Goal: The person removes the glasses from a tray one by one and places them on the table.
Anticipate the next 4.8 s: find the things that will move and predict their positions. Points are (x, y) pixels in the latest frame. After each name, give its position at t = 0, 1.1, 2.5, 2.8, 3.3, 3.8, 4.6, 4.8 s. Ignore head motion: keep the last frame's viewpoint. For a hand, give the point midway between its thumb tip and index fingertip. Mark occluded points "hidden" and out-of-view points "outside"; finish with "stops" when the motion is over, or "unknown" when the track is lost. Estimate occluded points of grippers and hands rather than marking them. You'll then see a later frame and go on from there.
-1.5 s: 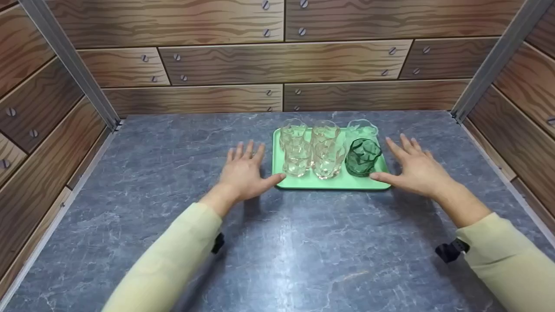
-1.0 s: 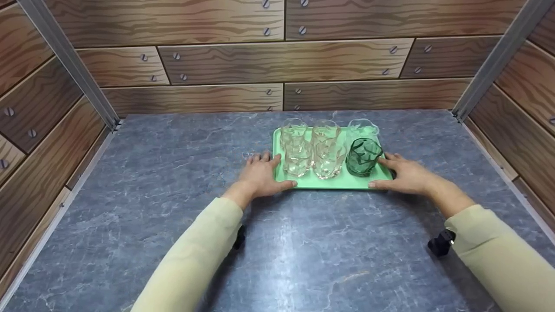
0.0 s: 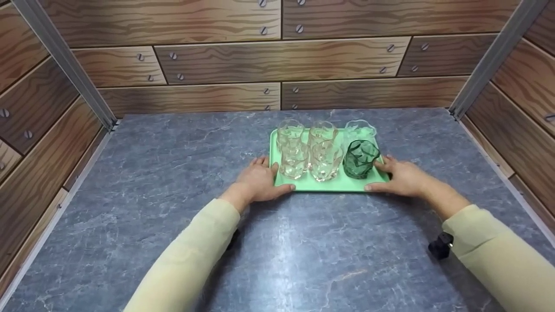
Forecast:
light green plastic tray: (327, 159) (318, 186) (316, 192) stops
pink faceted glass: (294, 160) (282, 188) (278, 195) (278, 195) (278, 194) (278, 194) (246, 177) (233, 159)
pink faceted glass: (290, 136) (277, 158) (274, 166) stops
pink faceted glass: (324, 162) (316, 189) (313, 197) stops
pink faceted glass: (323, 137) (312, 159) (310, 165) stops
left hand: (294, 177) (279, 207) (274, 201) (280, 192) (288, 190) (288, 190) (257, 172) (244, 153)
right hand: (374, 177) (370, 205) (371, 213) stops

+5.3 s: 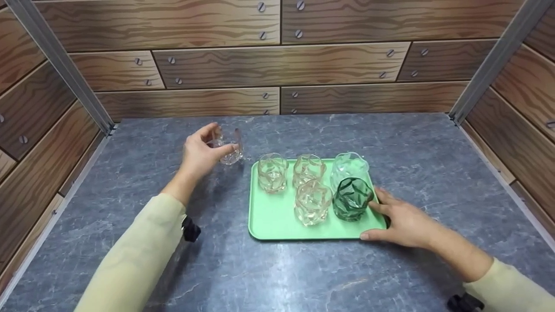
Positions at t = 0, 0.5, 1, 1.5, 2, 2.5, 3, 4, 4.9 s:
left hand: (237, 139) (240, 143) (243, 146) (243, 147) (243, 147) (244, 143) (275, 164) (283, 169) (282, 167)

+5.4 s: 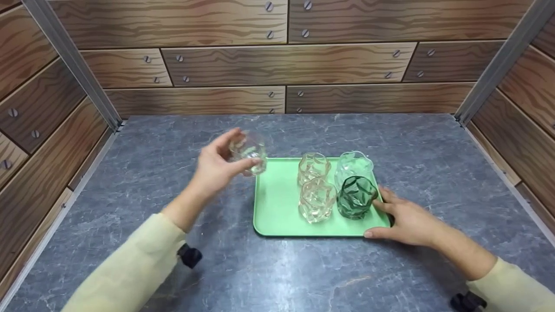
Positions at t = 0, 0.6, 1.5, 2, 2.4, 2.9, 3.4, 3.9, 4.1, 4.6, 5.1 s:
pink faceted glass: (249, 154) (205, 140) (203, 146) (204, 149) stops
left hand: (259, 149) (212, 132) (211, 140) (213, 143) (215, 144) (215, 144) (211, 144) (217, 138) (250, 147) (317, 187) (326, 196)

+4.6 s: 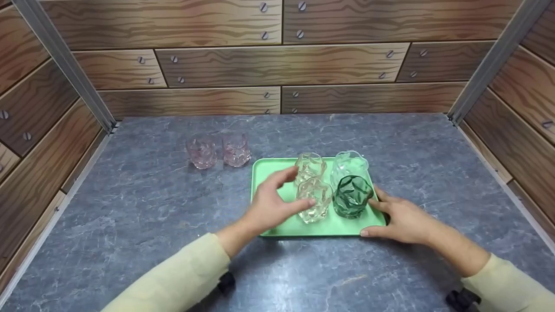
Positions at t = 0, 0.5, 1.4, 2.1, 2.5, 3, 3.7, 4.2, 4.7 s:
pink faceted glass: (314, 201) (313, 201) (314, 201) (298, 195) (267, 174) (237, 167) (231, 173) stops
left hand: (313, 187) (322, 195) (325, 197) (309, 191) (276, 172) (248, 164) (241, 170) stops

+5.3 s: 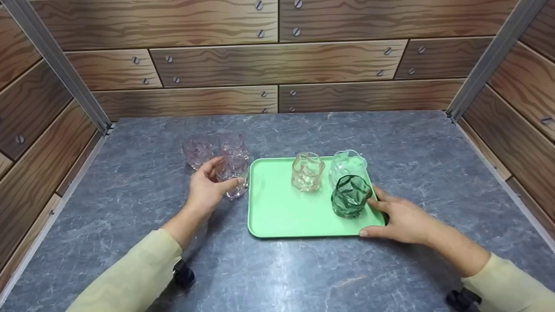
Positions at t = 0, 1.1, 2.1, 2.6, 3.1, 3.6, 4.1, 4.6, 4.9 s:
left hand: (243, 173) (241, 173) (268, 149) (307, 152) (315, 162) (320, 167) (319, 167) (319, 167) (318, 160)

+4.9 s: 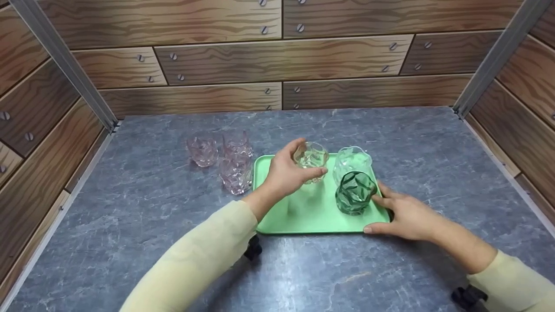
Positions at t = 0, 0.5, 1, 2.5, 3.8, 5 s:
pink faceted glass: (311, 162) (294, 143) (246, 137) (189, 168) (195, 176) (197, 176)
left hand: (322, 157) (306, 140) (262, 132) (204, 164) (210, 171) (212, 171)

